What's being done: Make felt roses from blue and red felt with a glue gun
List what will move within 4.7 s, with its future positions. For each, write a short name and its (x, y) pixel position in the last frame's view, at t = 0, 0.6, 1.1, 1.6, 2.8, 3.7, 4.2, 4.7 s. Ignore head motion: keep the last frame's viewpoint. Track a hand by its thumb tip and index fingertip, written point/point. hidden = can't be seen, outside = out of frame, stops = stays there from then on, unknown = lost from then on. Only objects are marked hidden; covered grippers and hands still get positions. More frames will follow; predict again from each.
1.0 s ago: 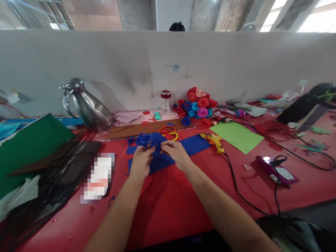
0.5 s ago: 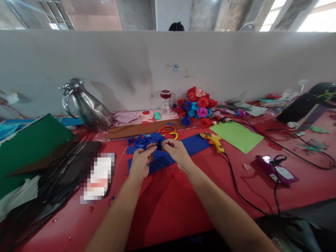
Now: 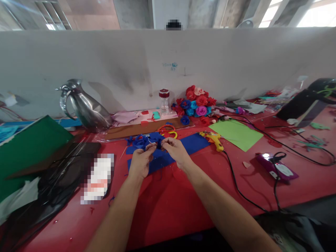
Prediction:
blue felt rose with red center: (140, 142) (130, 142) (125, 138) hidden (141, 141) (136, 142) (139, 142) (136, 141)
left hand: (159, 147)/(156, 149) (148, 141)/(144, 146) (143, 142)/(138, 143) unknown

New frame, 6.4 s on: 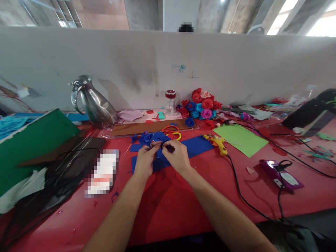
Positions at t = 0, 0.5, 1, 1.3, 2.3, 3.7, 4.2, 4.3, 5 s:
blue felt rose with red center: (145, 139) (149, 139) (154, 139) (150, 139) (150, 140) (129, 136) (147, 137) stops
blue felt petal: (162, 146) (164, 146) (163, 148) (162, 148) (162, 148) (153, 141) (163, 145) stops
left hand: (163, 144)/(161, 144) (165, 146)/(163, 145) (161, 146)/(156, 155) (161, 146)/(156, 153) (161, 146)/(155, 154) (146, 139)/(140, 145) (164, 144)/(158, 145) stops
right hand: (164, 148)/(161, 149) (166, 147)/(164, 148) (164, 148)/(162, 150) (164, 148)/(162, 150) (164, 148)/(162, 151) (162, 144)/(163, 142) stops

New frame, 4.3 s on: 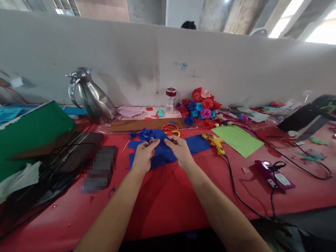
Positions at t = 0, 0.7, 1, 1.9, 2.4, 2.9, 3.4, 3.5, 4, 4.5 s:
blue felt rose with red center: (146, 134) (145, 135) (147, 135) (148, 136) (151, 139) (149, 137) stops

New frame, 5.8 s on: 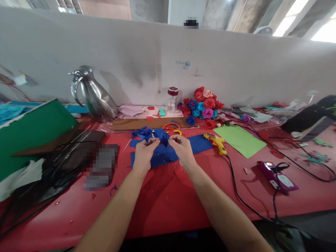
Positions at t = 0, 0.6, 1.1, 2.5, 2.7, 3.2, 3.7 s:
blue felt rose with red center: (144, 133) (137, 132) (137, 132) (180, 155) (180, 154) (181, 157) (183, 158)
blue felt petal: (164, 140) (168, 140) (173, 155) (179, 177) stops
yellow glue gun: (218, 143) (218, 143) (218, 143) (235, 163) (220, 177) (206, 182) (208, 180)
left hand: (160, 140)/(158, 142) (155, 136)/(154, 137) (156, 138)/(149, 139) (178, 172)/(178, 168) (178, 172)/(178, 168) (178, 173)/(178, 169) (176, 174)/(177, 170)
right hand: (168, 140)/(169, 140) (176, 137)/(176, 139) (178, 171)/(180, 163) (229, 170)/(226, 164) (215, 185)/(212, 188) (201, 192)/(213, 200) (203, 190)/(218, 199)

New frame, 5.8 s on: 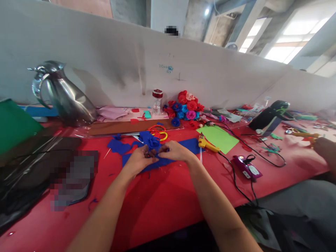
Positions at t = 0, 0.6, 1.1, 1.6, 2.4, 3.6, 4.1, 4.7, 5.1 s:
blue felt petal: (161, 150) (170, 134) (166, 136) (164, 138) (162, 138) (164, 137) (165, 134) (162, 136) (163, 137)
left hand: (160, 159)/(154, 154) (153, 144)/(154, 147) (157, 145)/(156, 150) (161, 146)/(158, 152) (158, 150)/(154, 153) (161, 146)/(160, 151) (162, 148)/(159, 151) (164, 148)/(161, 152) (165, 148)/(162, 153)
right hand: (160, 155)/(158, 157) (173, 132)/(172, 134) (169, 134)/(168, 136) (168, 136)/(166, 138) (164, 139)/(163, 141) (168, 137)/(167, 139) (169, 136)/(167, 138) (166, 138)/(163, 140) (165, 139)/(164, 141)

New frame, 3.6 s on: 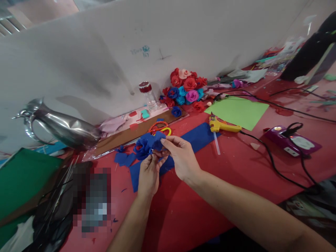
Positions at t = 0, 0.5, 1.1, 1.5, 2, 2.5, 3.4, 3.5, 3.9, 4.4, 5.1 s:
right hand: (161, 140)/(162, 141) (160, 141)/(160, 143) (158, 144)/(157, 145) (157, 146)/(157, 147) (154, 154)/(154, 152) (152, 157)/(152, 154) (156, 148)/(158, 147) (155, 149)/(156, 147) (156, 147)/(158, 147) (156, 151)/(158, 152) (159, 148)/(154, 150)

